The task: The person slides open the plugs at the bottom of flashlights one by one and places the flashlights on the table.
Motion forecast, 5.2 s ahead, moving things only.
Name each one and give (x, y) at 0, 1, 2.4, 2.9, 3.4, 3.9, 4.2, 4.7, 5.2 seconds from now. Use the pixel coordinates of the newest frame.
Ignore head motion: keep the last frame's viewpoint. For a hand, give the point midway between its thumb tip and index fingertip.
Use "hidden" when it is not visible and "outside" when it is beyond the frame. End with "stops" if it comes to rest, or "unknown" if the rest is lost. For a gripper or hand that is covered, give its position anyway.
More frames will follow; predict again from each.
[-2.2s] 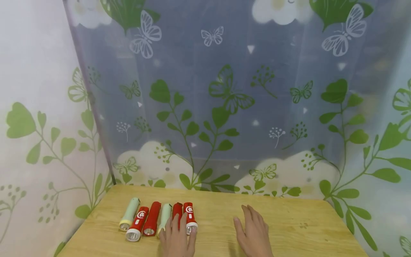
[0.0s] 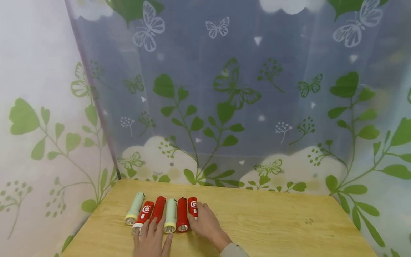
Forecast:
red flashlight with white logo and rim: (193, 209) (194, 209) (206, 202) (210, 202) (214, 202) stops
left hand: (170, 223) (176, 219) (186, 211) (191, 207) (199, 201) (204, 193) (207, 190) (210, 188) (213, 187)
right hand: (193, 206) (194, 207) (205, 201) (210, 197) (213, 196) stops

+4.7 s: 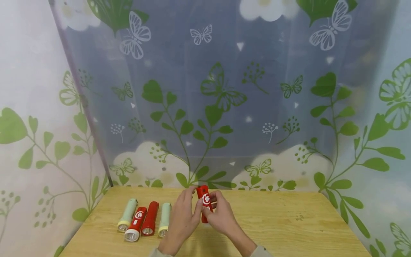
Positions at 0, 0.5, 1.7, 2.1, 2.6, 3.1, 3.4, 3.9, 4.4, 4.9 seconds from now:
left hand: (200, 189) (203, 188) (207, 189) stops

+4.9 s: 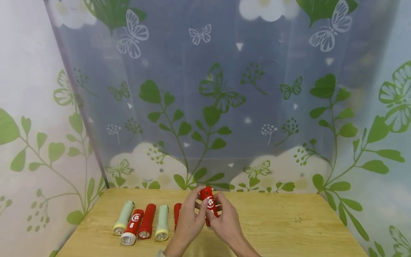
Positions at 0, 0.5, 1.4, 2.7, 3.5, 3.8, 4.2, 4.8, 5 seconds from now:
red flashlight with white logo and rim: (210, 205) (209, 205) (212, 207) (222, 211) (228, 221) (229, 225) (228, 226) (231, 227) (232, 227)
left hand: (208, 189) (207, 190) (211, 193) (219, 194) (223, 204) (224, 207) (224, 208) (225, 212) (226, 212)
right hand: (207, 201) (207, 202) (209, 205) (221, 208) (227, 215) (229, 218) (228, 219) (231, 219) (232, 219)

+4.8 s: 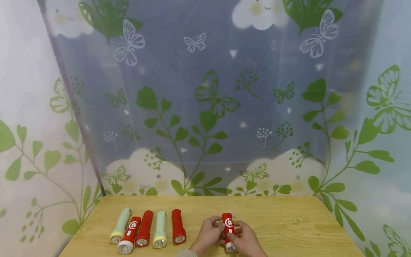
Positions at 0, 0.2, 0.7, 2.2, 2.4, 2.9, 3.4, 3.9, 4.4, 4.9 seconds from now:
left hand: (223, 216) (224, 217) (224, 218) (225, 221) (225, 221) (221, 221) (215, 223) (200, 234) (185, 233) (170, 230)
right hand: (229, 224) (230, 224) (230, 223) (233, 224) (233, 224) (234, 222) (232, 211) (217, 205) (203, 205) (190, 209)

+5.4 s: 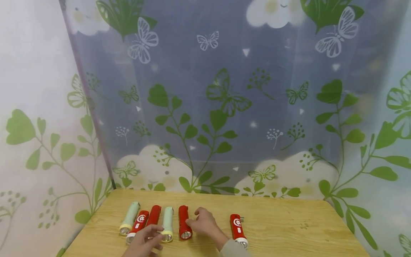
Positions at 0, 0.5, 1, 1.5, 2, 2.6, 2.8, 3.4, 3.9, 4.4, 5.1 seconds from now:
plain red flashlight: (184, 222) (184, 222) (185, 222) (185, 221) (186, 221) (191, 212) (193, 211) (200, 208) (201, 207) (202, 208) (202, 210)
left hand: (167, 227) (165, 227) (169, 224) (170, 220) (170, 219) (176, 213) (177, 212) (183, 206) (189, 200) (192, 196) (194, 195)
right hand: (192, 213) (189, 216) (188, 217) (188, 219) (189, 218) (194, 209) (196, 207) (202, 205) (203, 205) (204, 207) (204, 209)

